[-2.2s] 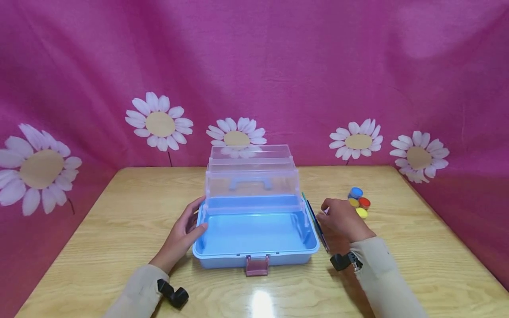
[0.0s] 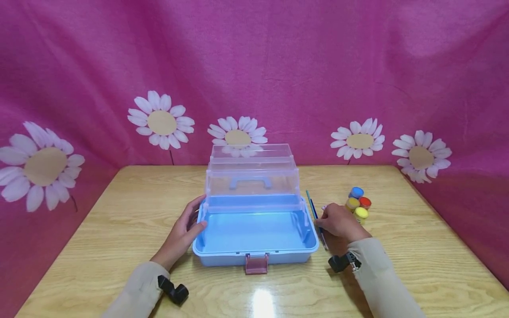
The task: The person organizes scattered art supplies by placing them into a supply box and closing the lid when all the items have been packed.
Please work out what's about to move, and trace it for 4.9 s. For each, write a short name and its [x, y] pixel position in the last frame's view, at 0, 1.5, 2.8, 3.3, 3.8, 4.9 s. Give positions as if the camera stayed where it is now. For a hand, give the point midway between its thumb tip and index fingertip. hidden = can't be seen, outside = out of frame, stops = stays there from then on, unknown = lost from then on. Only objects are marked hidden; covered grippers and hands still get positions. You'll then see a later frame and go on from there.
dark blue paintbrush: [319, 222] [327, 213] [322, 194] [308, 199] [295, 207] [270, 227]
right hand: [319, 221] [324, 212] [323, 196] [310, 201] [297, 210] [276, 227]

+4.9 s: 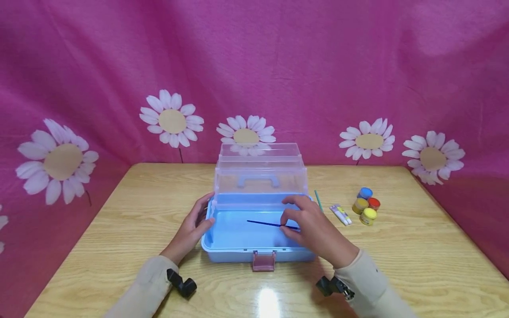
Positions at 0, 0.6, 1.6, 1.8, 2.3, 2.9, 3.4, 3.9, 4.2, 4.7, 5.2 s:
dark blue paintbrush: [278, 225] [276, 230] [275, 232] [275, 233] [273, 235] [272, 239] stops
right hand: [284, 226] [281, 230] [281, 231] [280, 232] [278, 232] [278, 233] [280, 233] [284, 221] [291, 214] [309, 198] [318, 193]

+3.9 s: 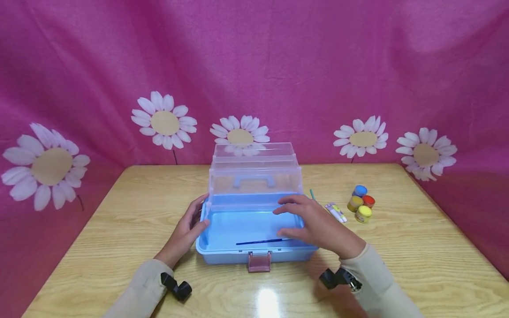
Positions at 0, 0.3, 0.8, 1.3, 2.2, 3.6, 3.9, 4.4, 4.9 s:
teal paintbrush: [313, 197] [313, 197] [313, 197] [313, 197] [313, 197] [313, 197] [352, 227] [352, 224] [355, 223]
right hand: [278, 221] [286, 214] [303, 198] [312, 192] [312, 181] [315, 194] stops

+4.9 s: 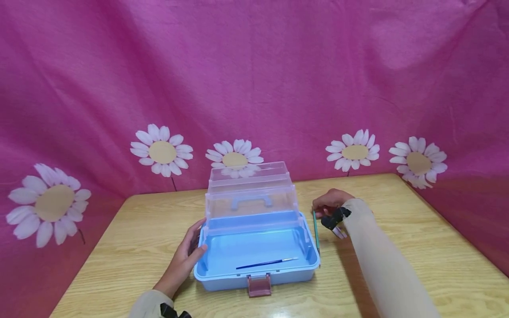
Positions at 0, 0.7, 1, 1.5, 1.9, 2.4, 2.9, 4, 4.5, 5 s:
teal paintbrush: [317, 236] [322, 231] [328, 218] [327, 212] [314, 209] [298, 209] [282, 207] [265, 232] [266, 242] [265, 245]
right hand: [314, 208] [323, 202] [330, 193] [333, 185] [330, 183] [327, 188] [321, 194] [302, 216] [301, 224] [300, 222]

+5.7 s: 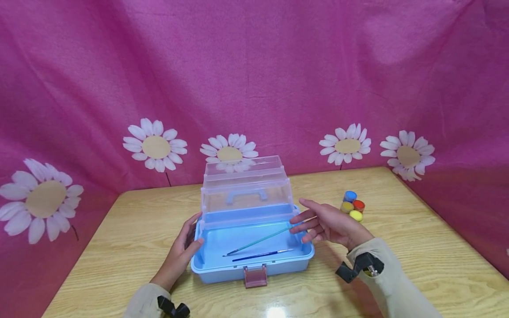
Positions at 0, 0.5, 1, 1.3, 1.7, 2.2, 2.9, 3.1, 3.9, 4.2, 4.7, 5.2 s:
teal paintbrush: [258, 241] [260, 253] stops
right hand: [296, 210] [299, 207] [301, 205] [307, 205] [309, 201] [315, 199] [326, 207] [327, 213] [327, 222] stops

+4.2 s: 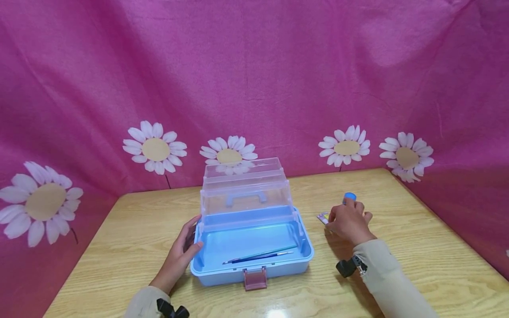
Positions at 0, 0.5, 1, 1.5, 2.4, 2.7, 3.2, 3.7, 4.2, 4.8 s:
white and purple paint tube: [324, 222] [323, 223] [322, 222] [315, 213] [306, 194] [303, 192] [297, 192] [288, 196] [284, 200] [279, 207]
right hand: [327, 224] [327, 224] [326, 224] [320, 214] [314, 199] [310, 197] [305, 197] [298, 201] [293, 204] [288, 207]

